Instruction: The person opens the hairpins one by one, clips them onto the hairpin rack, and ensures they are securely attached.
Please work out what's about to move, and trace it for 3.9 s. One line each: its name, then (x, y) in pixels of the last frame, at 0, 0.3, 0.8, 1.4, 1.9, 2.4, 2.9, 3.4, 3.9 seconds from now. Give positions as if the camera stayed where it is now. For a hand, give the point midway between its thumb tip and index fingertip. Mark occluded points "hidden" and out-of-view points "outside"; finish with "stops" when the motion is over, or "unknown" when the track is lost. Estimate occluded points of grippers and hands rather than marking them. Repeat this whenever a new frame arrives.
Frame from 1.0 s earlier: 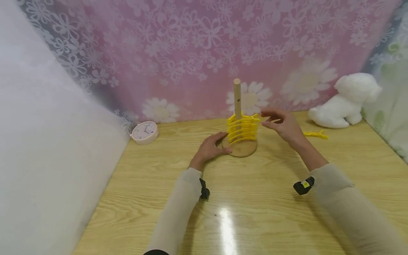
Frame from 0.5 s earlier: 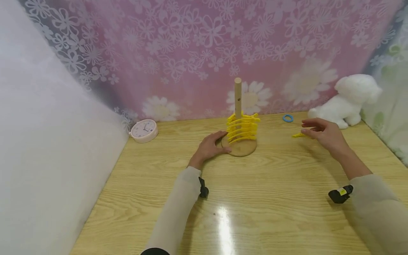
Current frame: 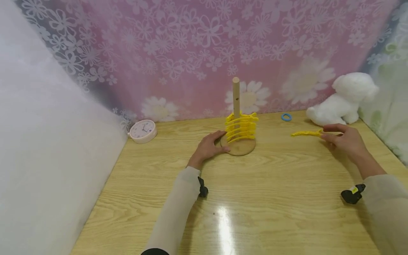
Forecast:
yellow hair clip: (309, 133) (309, 133) (306, 132) (294, 116) (278, 110) (267, 107) (252, 108) (239, 110) (237, 111)
right hand: (322, 133) (323, 132) (321, 133) (309, 116) (295, 109) (282, 105) (269, 107) (259, 109) (256, 109)

